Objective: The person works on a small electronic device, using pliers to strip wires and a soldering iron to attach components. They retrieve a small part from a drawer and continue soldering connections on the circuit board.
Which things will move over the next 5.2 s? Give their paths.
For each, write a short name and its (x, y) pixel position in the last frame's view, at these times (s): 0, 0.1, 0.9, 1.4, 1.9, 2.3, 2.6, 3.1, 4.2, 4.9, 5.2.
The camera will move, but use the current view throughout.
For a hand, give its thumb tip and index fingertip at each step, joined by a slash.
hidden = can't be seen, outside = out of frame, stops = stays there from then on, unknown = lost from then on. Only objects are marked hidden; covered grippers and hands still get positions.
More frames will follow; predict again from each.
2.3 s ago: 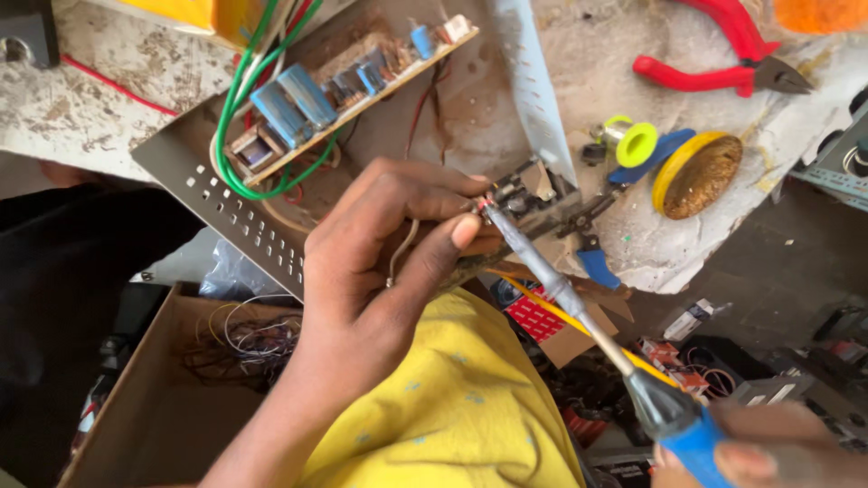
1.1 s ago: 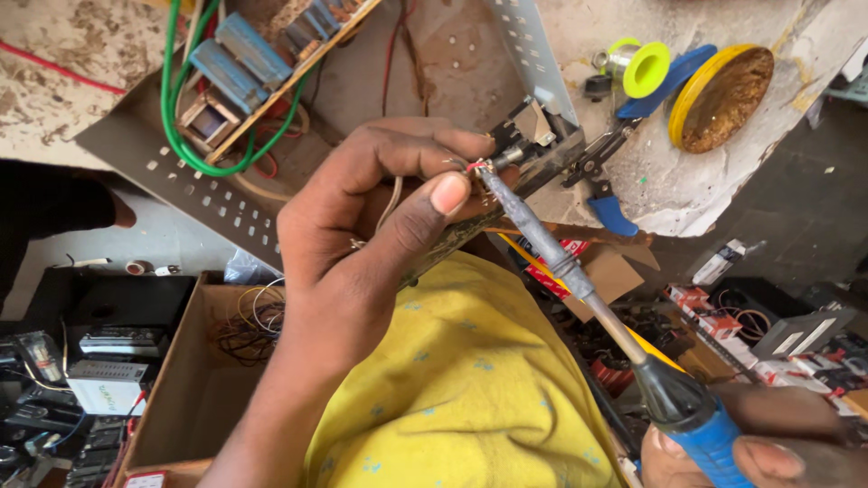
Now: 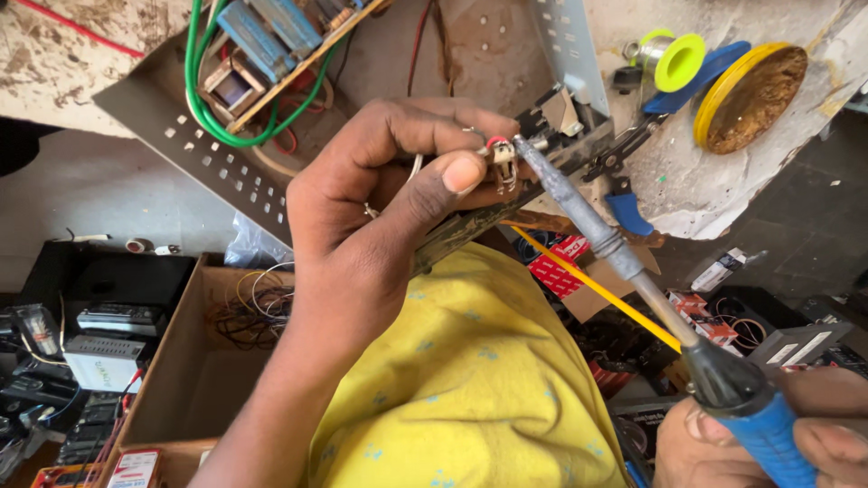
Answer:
blue-handled soldering iron: (685, 345) (686, 344) (698, 337) outside (863, 251) (761, 253) (796, 260) (629, 318) (552, 245) stops
old metal potentiometer: (502, 161) (503, 162) (506, 167) (458, 124) (430, 82) (451, 85) (447, 80) (440, 68) (436, 148) (436, 161) (457, 231)
left hand: (463, 171)/(468, 170) (461, 171)/(467, 167) (469, 167)/(478, 166) (420, 120)/(424, 108) (405, 76)/(411, 62) (439, 51)/(440, 44) (461, 63)/(462, 60) (420, 41)/(422, 36) (407, 94)/(413, 98) (436, 122)/(439, 114) (661, 158)/(646, 148)

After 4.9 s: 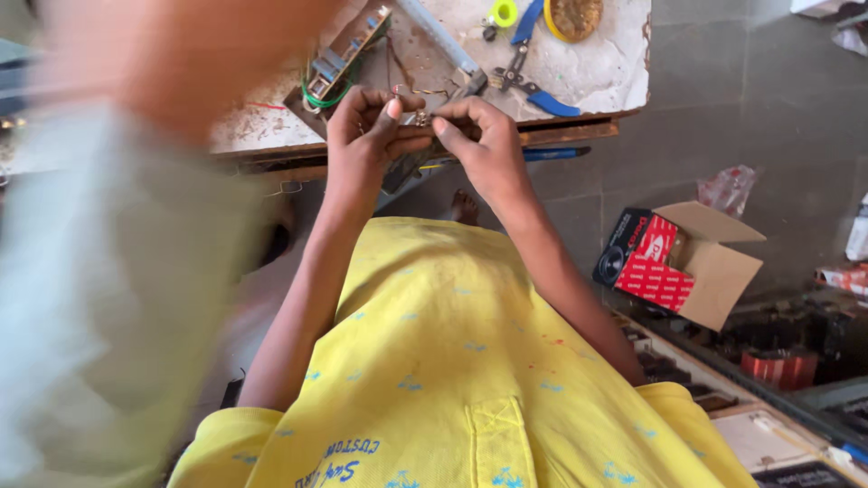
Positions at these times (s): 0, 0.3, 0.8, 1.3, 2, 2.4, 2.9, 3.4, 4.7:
old metal potentiometer: (419, 119) (458, 169) (508, 234) (548, 285) (519, 134) stops
wooden drawer of wires and parts: (287, 176) (287, 176) (287, 176) (252, 212) (194, 200) stops
left hand: (401, 85)/(404, 87) (578, 82)/(572, 86) (563, 56)/(560, 61) (393, 120)/(397, 112) (240, 226)/(244, 226) (278, 269)/(271, 272) (298, 177)/(279, 164) (252, 172)/(248, 170) (323, 242)/(324, 228)
right hand: (438, 124)/(437, 118) (463, 135)/(471, 110) (492, 218)/(492, 201) (554, 281)/(559, 288) (527, 131)/(543, 119) (462, 202)/(458, 190) outside outside (326, 169)/(329, 169)

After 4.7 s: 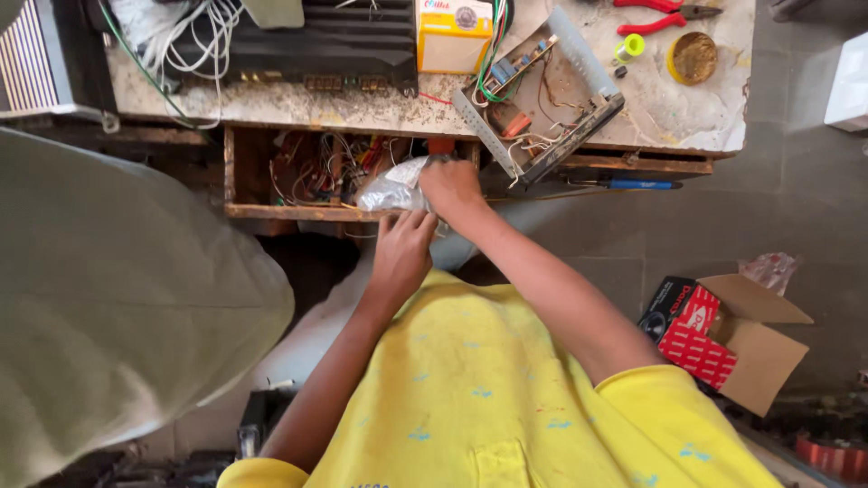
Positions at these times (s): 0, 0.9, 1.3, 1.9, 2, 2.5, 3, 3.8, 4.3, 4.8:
shiny potentiometer with silver shaft: hidden (483, 161) (542, 175) (720, 169) (719, 186) hidden hidden hidden hidden hidden
wooden drawer of wires and parts: (346, 174) (346, 174) (347, 186) (368, 178) stops
clear plastic bag of parts: (399, 187) (405, 171) (403, 172) hidden hidden hidden hidden hidden hidden hidden
left hand: (429, 236)/(434, 222) (459, 192)/(435, 157) (466, 209)/(461, 174) (449, 126)/(438, 109) (445, 121)/(435, 109) (535, 219)/(534, 221) (584, 231)/(578, 230) (548, 180)/(552, 148) (560, 198)/(565, 176) (562, 217)/(574, 193)
right hand: (433, 178)/(433, 179) (500, 168)/(498, 160) (562, 176)/(554, 156) (731, 182)/(744, 165) (726, 201)/(741, 186) (631, 212)/(648, 164) (614, 205)/(622, 169) (619, 189)/(632, 147) (620, 205)/(640, 179) (628, 211)/(624, 197)

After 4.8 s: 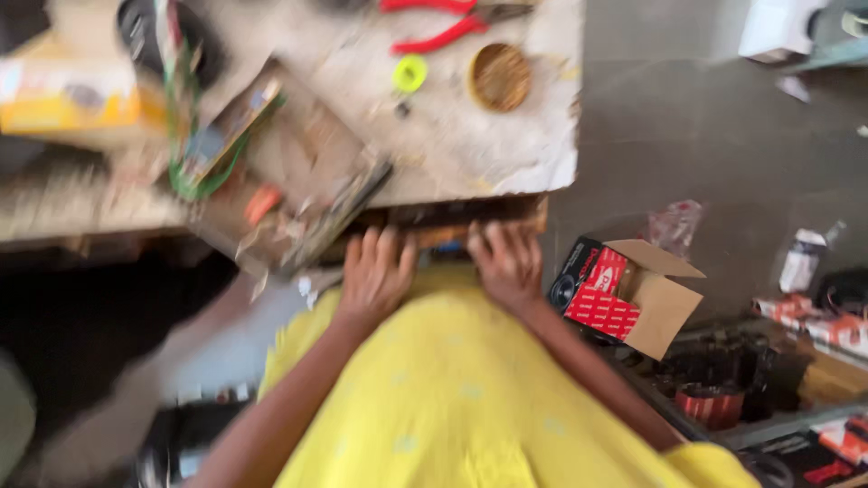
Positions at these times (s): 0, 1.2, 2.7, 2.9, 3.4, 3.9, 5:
shiny potentiometer with silver shaft: hidden (436, 324) (420, 386) (425, 388) (426, 381) (400, 383) outside
left hand: (405, 252)/(412, 228) (418, 353)/(416, 313) (398, 423)/(397, 382) (400, 421)/(399, 381) (396, 402)/(401, 383) (432, 411)/(388, 361) outside
right hand: (478, 239)/(472, 224) (458, 315)/(457, 297) (412, 382)/(437, 388) (414, 384)/(432, 399) (417, 374)/(431, 388) (404, 387)/(423, 381) outside

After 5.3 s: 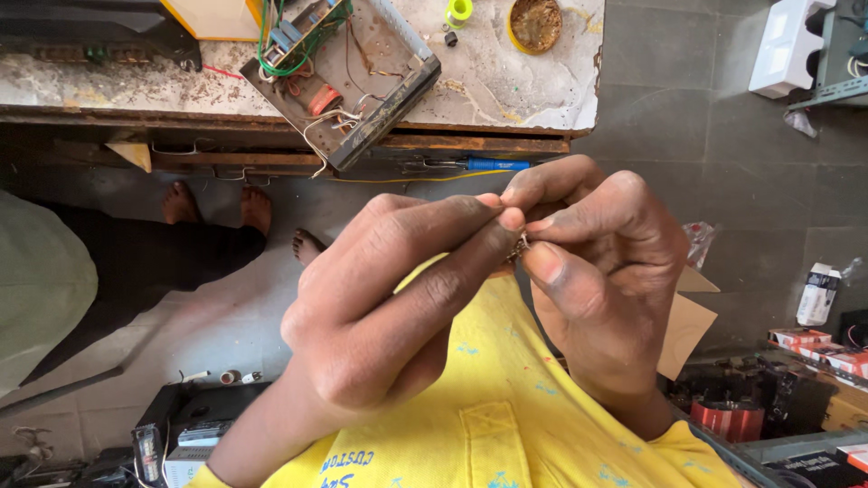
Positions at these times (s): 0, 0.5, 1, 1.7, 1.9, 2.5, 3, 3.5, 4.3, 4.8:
shiny potentiometer with silver shaft: (517, 247) (543, 277) (533, 199) (527, 152) (544, 120) (546, 131) (542, 140) (539, 139) (541, 34) hidden
left hand: (473, 285)/(502, 218) (510, 304)/(539, 263) (526, 290)/(553, 303) (485, 205)/(483, 181) (457, 220)/(457, 210) (400, 256)/(405, 255) (330, 247)/(339, 247) (358, 248)/(366, 247) (283, 285)/(289, 281) (313, 242)/(317, 239)
right hand: (542, 255)/(553, 246) (554, 283)/(571, 280) (554, 301)/(580, 302) (539, 157)/(546, 154) (551, 119)/(556, 113) (550, 122)/(554, 119) (540, 125)/(547, 126) (539, 126)/(540, 127) (536, 29)/(541, 12) (538, 28)/(542, 15)

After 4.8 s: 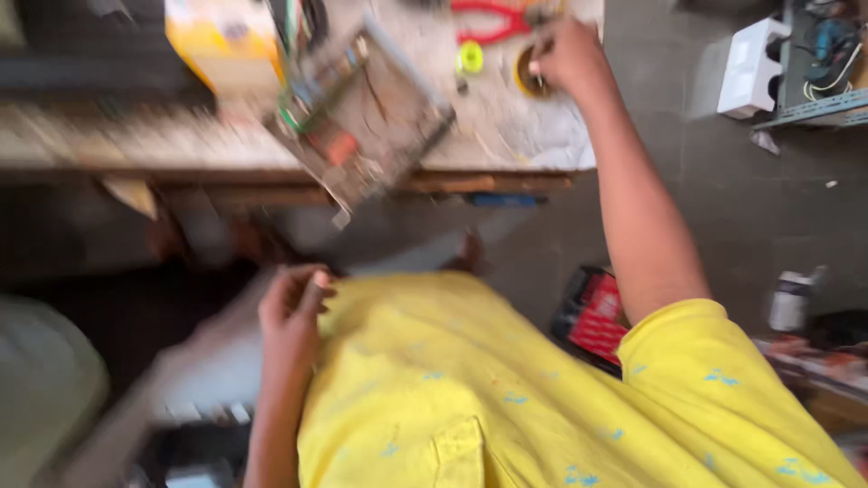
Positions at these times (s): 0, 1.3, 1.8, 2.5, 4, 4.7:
shiny potentiometer with silver shaft: hidden (538, 70) (529, 78) (539, 68) (442, 180) (432, 141)
left hand: (326, 280)/(328, 275) (230, 236)/(233, 229) (248, 238)/(252, 231) (264, 216)/(269, 212) (359, 198)/(346, 180) (376, 183)/(376, 175)
right hand: (534, 66)/(538, 53) (547, 65)/(543, 56) (540, 74)/(531, 67) (550, 77)/(553, 62) (458, 171)/(438, 165) (426, 144)/(437, 129)

